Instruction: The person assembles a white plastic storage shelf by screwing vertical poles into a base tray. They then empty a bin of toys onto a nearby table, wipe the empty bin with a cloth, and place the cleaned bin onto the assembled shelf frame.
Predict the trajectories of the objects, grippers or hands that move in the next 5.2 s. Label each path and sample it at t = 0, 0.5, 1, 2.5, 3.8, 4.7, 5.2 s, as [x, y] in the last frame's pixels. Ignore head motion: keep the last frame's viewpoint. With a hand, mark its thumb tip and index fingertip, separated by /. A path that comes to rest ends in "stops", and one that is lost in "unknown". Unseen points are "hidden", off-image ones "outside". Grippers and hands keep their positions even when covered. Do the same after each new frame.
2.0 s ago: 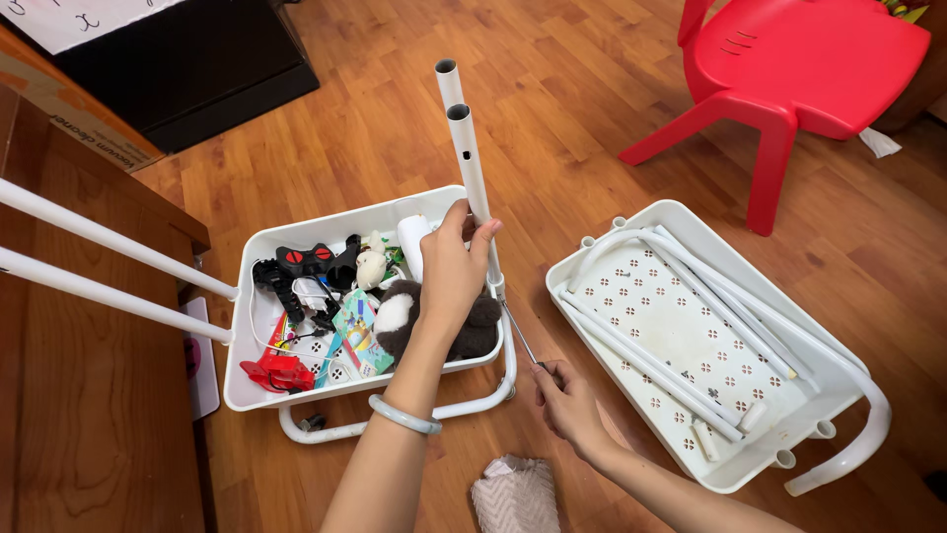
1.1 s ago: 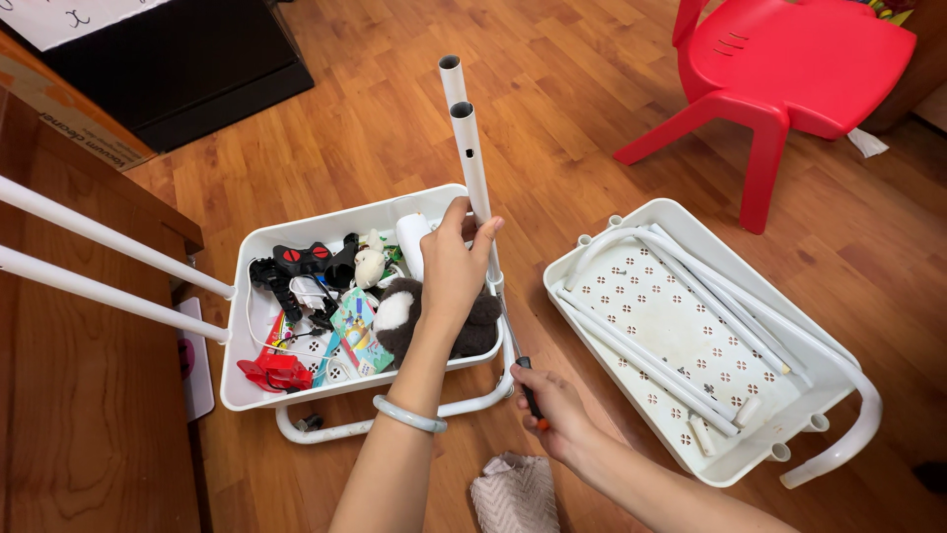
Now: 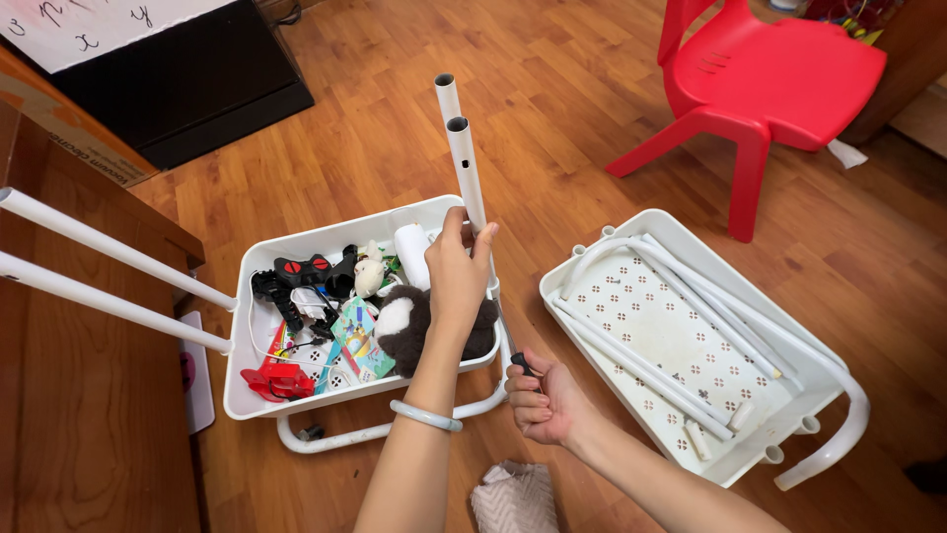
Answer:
right hand: [524, 345]/[523, 371] [507, 364]/[505, 385] [524, 350]/[512, 370] [516, 348]/[508, 373] [515, 353]/[503, 378] [522, 347]/[509, 373] [519, 358]/[503, 382]

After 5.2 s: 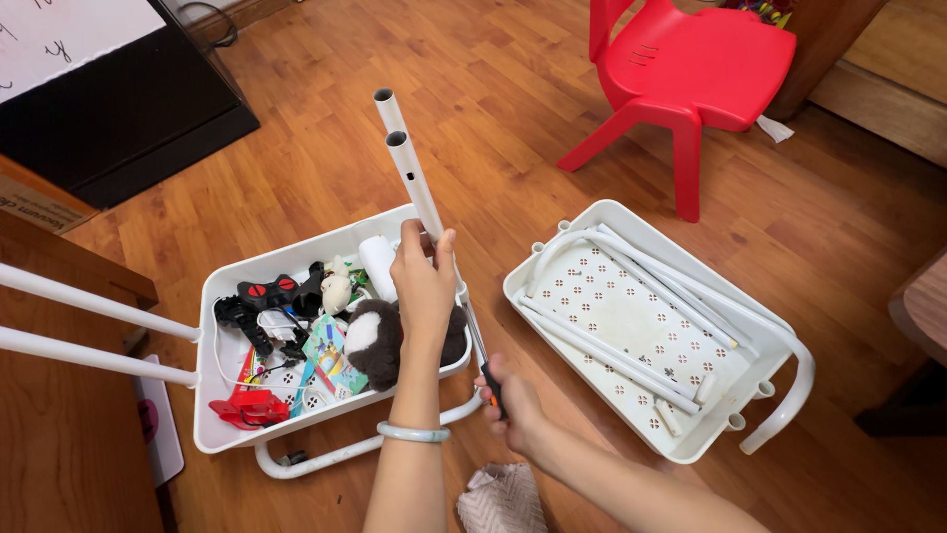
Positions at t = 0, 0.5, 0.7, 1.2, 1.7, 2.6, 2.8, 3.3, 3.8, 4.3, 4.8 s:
black and orange screwdriver: [487, 372] [487, 368] [491, 372] [489, 371] [492, 366] [492, 371] [494, 374] [582, 328] [591, 270] [597, 260] [619, 266]
left hand: [451, 229]/[429, 230] [452, 229]/[432, 231] [454, 232]/[435, 231] [453, 230]/[435, 232] [450, 230]/[432, 232] [452, 231]/[434, 232] [452, 232]/[435, 232] [446, 230]/[426, 224] [411, 314]/[388, 299] [407, 321]/[402, 304] [362, 368]/[360, 353]
right hand: [497, 357]/[483, 384] [488, 369]/[495, 384] [491, 373]/[490, 392] [490, 369]/[494, 384] [498, 353]/[492, 375] [501, 358]/[501, 385] [503, 359]/[498, 388] [562, 334]/[568, 339] [586, 280]/[589, 275] [590, 271]/[597, 269] [610, 275]/[613, 268]

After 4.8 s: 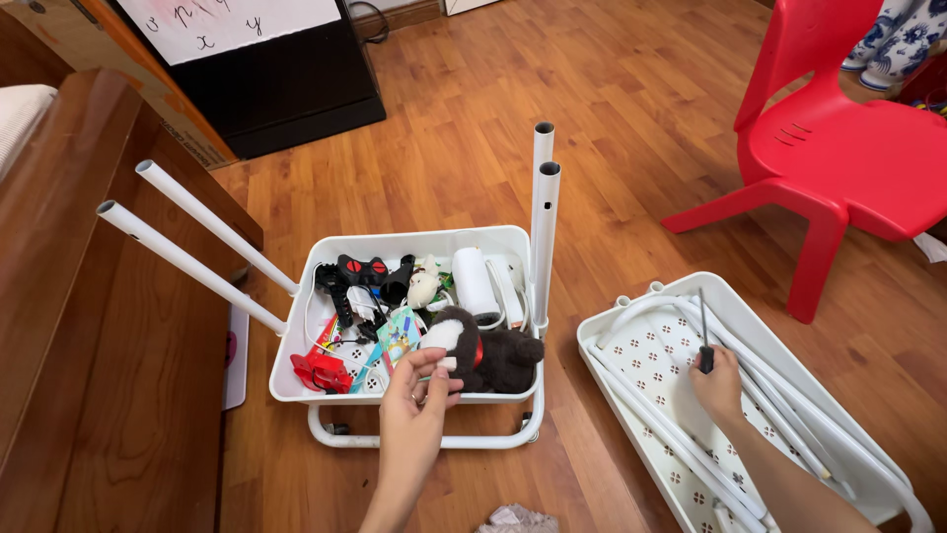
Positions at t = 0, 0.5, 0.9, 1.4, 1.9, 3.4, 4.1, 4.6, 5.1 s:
black and orange screwdriver: [706, 352] [706, 351] [528, 340] [403, 422] [372, 450] [462, 476] [543, 369] [456, 435] [455, 437]
white cart with poles and toy-filled tray: [411, 315] [411, 315] [411, 315] [411, 315] [411, 315] [411, 315] [437, 274] [413, 274] [416, 277]
small metal screw: hidden hidden [481, 375] [292, 410] [252, 403] hidden hidden hidden hidden
left hand: [443, 370]/[443, 355] [411, 374]/[414, 359] [464, 378]/[481, 370] [265, 405]/[276, 397] [247, 416]/[269, 404] [201, 321]/[167, 299] [300, 330]/[283, 312] [320, 332]/[315, 327] [326, 328]/[342, 360]
right hand: [693, 358]/[699, 353] [674, 352]/[685, 359] [496, 374]/[523, 374] [398, 407]/[388, 428] [372, 462]/[370, 456] [454, 487]/[464, 474] [535, 376]/[538, 365] [452, 448]/[463, 434] [450, 450]/[462, 434]

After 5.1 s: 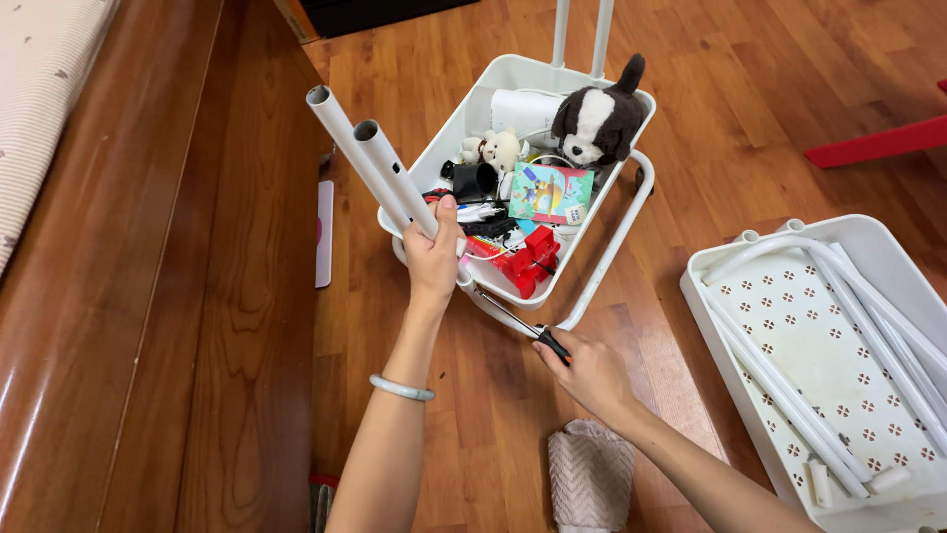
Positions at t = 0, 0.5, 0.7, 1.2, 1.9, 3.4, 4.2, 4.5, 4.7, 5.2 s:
white cart with poles and toy-filled tray: [518, 182] [523, 182] [523, 182] [520, 183] [512, 182] [505, 187] [501, 190] stops
right hand: [538, 346]/[549, 336] [539, 345]/[551, 335] [539, 343]/[551, 334] [542, 342]/[557, 332] [559, 323]/[554, 320] [574, 324]/[575, 352] [553, 331]/[568, 335] [548, 344]/[558, 328] [557, 322]/[557, 342] [557, 340]/[570, 338]

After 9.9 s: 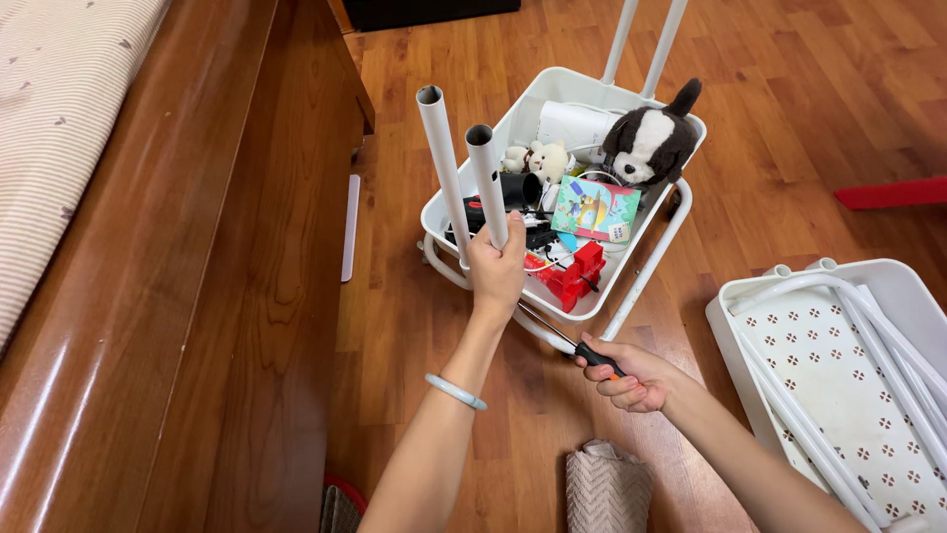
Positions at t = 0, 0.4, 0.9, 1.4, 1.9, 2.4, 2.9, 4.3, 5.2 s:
black and orange screwdriver: [582, 349] [581, 352] [581, 366] [630, 251] [600, 297] [611, 369] [669, 388] [800, 359] [699, 407]
white cart with poles and toy-filled tray: [564, 195] [563, 197] [561, 201] [551, 191] [527, 211] [537, 242] [543, 252] [552, 245] [545, 236]
left hand: [518, 214]/[519, 244] [517, 215]/[518, 246] [519, 213]/[518, 239] [562, 283]/[507, 295] [454, 300]/[447, 277] [415, 312]/[420, 286] [410, 297]/[403, 273] [512, 336]/[503, 297] [639, 299]/[641, 249]
right hand: [589, 334]/[589, 361] [590, 336]/[590, 362] [586, 350]/[592, 388] [631, 270]/[627, 255] [608, 302]/[612, 296] [631, 361]/[631, 353] [682, 385]/[680, 372] [764, 346]/[788, 361] [696, 410]/[703, 399]

